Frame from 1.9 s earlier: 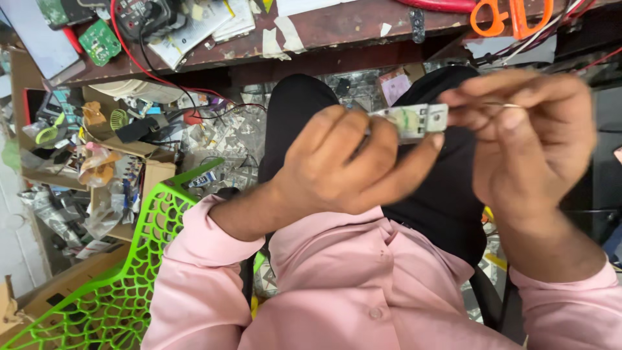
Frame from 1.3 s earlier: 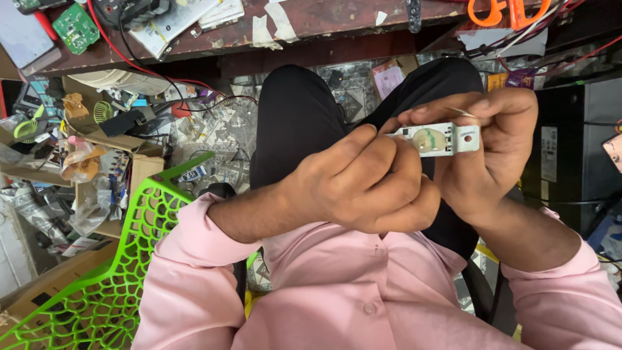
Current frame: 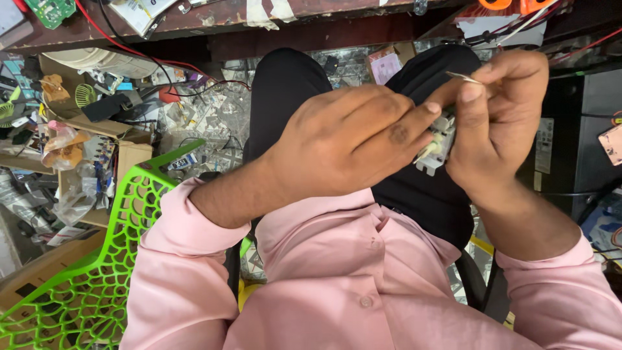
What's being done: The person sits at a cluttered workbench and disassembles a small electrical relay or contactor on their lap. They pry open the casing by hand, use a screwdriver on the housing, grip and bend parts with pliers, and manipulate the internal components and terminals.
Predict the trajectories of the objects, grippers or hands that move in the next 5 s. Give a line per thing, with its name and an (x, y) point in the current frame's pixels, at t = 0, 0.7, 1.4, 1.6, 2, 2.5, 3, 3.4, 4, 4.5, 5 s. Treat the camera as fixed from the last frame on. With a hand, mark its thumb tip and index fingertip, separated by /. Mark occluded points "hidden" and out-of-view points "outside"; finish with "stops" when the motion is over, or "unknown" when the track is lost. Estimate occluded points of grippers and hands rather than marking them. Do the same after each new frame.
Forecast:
small metal-framed relay: (435, 144) (442, 164) (447, 181) (461, 155) (465, 159) (434, 160) (399, 159) (366, 127) (374, 105) (370, 99) (374, 94)
small white strip with yellow wire tip: (464, 78) (448, 102) (445, 128) (477, 121) (479, 188) (409, 212) (410, 213) (406, 135) (401, 109) (400, 98) (399, 85)
left hand: (419, 130)/(431, 106) (428, 144)/(439, 123) (434, 163)/(448, 155) (451, 155)/(443, 141) (448, 163)/(461, 141) (430, 128)/(423, 154) (402, 124)/(406, 140) (354, 90)/(371, 100) (358, 63)/(375, 76) (358, 57)/(377, 70) (367, 58)/(384, 68)
right hand: (468, 89)/(486, 81) (456, 107)/(470, 94) (455, 132)/(467, 121) (475, 128)/(500, 122) (450, 164)/(488, 194) (401, 192)/(413, 217) (386, 187)/(409, 216) (409, 142)/(426, 130) (405, 109)/(416, 104) (403, 100)/(414, 96) (404, 85)/(416, 87)

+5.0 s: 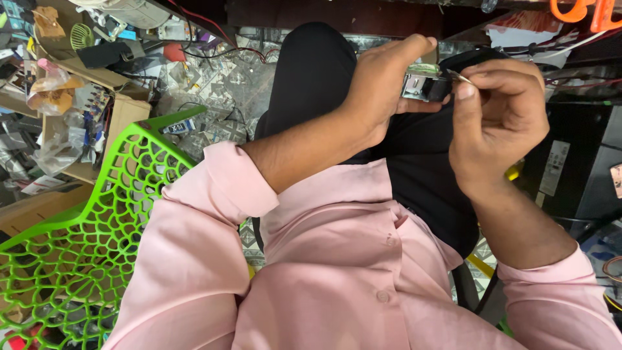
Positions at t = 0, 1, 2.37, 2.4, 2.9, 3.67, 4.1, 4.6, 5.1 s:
small metal-framed relay: (425, 83) (428, 81) (431, 52) (431, 52) (432, 46) (437, 43) (435, 42) (434, 34) (461, 81)
small white strip with yellow wire tip: (460, 77) (452, 68) (446, 64) (446, 64) (441, 57) (441, 55) (437, 56) (447, 58) (508, 77)
left hand: (429, 42)/(441, 56) (433, 46)/(402, 68) (422, 22)/(395, 53) (423, 21)/(395, 53) (419, 17)/(394, 48) (424, 14)/(400, 45) (419, 13)/(401, 41) outside/(420, 4) (494, 34)/(484, 28)
right hand: (465, 79)/(479, 82) (455, 75)/(469, 71) (448, 71)/(459, 66) (448, 70)/(459, 67) (445, 68)/(453, 61) (439, 63)/(450, 54) (436, 63)/(447, 57) (448, 65)/(459, 62) (510, 82)/(527, 82)

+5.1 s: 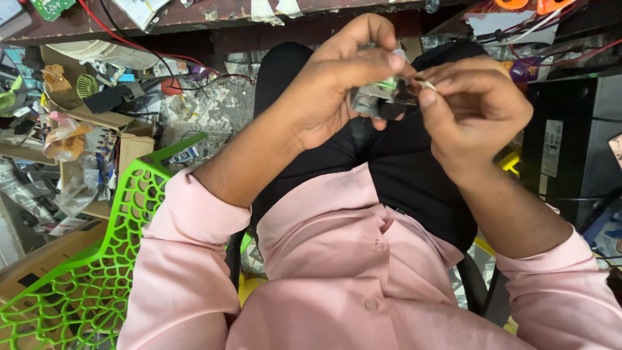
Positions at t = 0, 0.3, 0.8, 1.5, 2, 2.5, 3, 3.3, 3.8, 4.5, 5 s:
small metal-framed relay: (379, 95) (365, 91) (363, 7) (391, 12) (417, 25) (411, 27) (422, 48) (428, 58) (446, 73) (445, 95) (438, 81)
small white strip with yellow wire tip: (426, 85) (396, 97) (415, 55) (440, 58) (429, 69) (417, 57) (429, 92) (428, 124) (446, 143) (473, 166) (472, 144)
left hand: (393, 53)/(392, 46) (358, 17)/(380, 59) outside (397, 54)/(387, 30) (412, 58)/(409, 42) (407, 70)/(420, 52) (418, 95)/(427, 86) (419, 125)/(427, 114) (435, 132)/(457, 130) (449, 165)/(478, 150) (451, 151)/(473, 130)
right hand: (428, 88)/(443, 87) (395, 101)/(411, 101) (417, 64)/(427, 61) (449, 66)/(455, 52) (437, 77)/(445, 67) (426, 74)/(433, 60) (448, 50)/(445, 17) (461, 53)/(461, 19) (470, 67)/(467, 21) (468, 86)/(450, 49) (454, 74)/(438, 38)

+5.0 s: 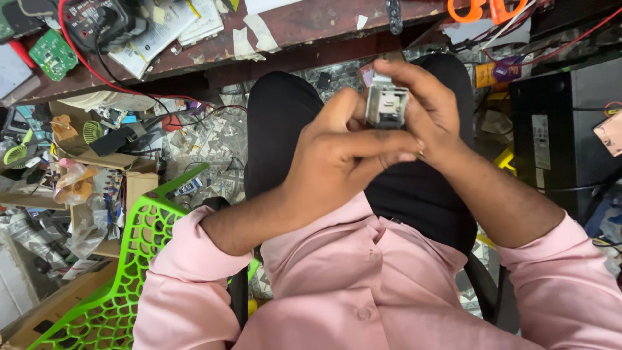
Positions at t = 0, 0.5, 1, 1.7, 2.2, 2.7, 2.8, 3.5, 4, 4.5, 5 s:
small metal-framed relay: (387, 103) outside outside outside outside outside outside outside stops
small white strip with yellow wire tip: (420, 155) (321, 34) (314, 43) (313, 45) (314, 48) (323, 32) (324, 29) (338, 3) hidden hidden hidden
long steel tweezers: hidden hidden hidden outside outside outside outside outside outside (372, 8) (363, 9)
left hand: (405, 163)/(416, 143) (319, 39)/(314, 23) (307, 49)/(308, 30) (309, 52)/(309, 31) (307, 53)/(307, 35) (314, 44)/(316, 28) (322, 40)/(324, 23) (314, 14)/outside (314, 11)/outside stops
right hand: (403, 94)/(385, 66) outside outside outside unknown

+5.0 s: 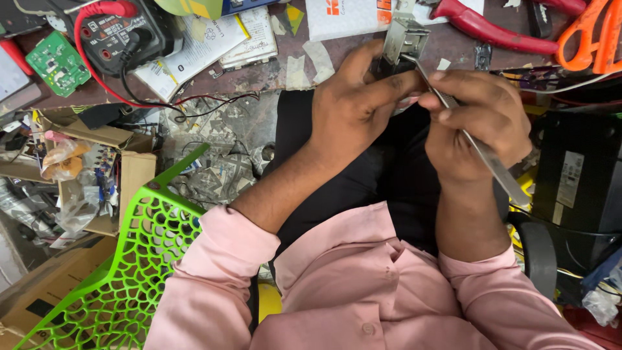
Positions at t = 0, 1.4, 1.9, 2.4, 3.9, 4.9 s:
small metal-framed relay: (404, 44) (415, 17) (417, 16) hidden (447, 143) (502, 179)
small white strip with yellow wire tip: hidden hidden hidden hidden (435, 175) (499, 220)
left hand: (402, 88)/(419, 74) (418, 70)/(428, 54) (433, 61)/(439, 42) (298, 77)/(293, 95) (433, 175)/(435, 172) (483, 209)/(504, 215)
right hand: (419, 89)/(455, 109) outside (387, 120)/(391, 112) (352, 184)/(353, 148) (342, 150)/(346, 132) (391, 134)/(388, 114)

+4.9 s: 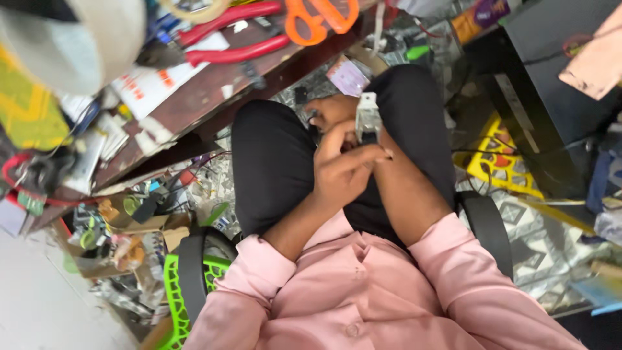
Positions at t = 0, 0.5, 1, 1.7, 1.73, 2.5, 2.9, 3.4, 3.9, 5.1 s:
small metal-framed relay: (368, 119) (280, 103) (265, 112) (265, 112) (262, 113) (262, 119) (258, 119) (257, 118) (256, 119) (244, 122)
left hand: (375, 153)/(383, 150) (302, 125)/(298, 120) (287, 129)/(281, 122) (283, 125)/(278, 118) (282, 125)/(278, 117) (285, 133)/(281, 126) (279, 130)/(274, 124) (278, 131)/(272, 125) (278, 132)/(274, 127) (248, 126)/(248, 121)
right hand: (308, 124)/(302, 109) (299, 121)/(295, 111) (276, 140)/(277, 134) (267, 119)/(262, 106) (263, 116)/(257, 105) (249, 102)/(238, 105) (250, 101)/(249, 103) (241, 105)/(237, 93) (239, 100)/(233, 96) (244, 126)/(237, 114)

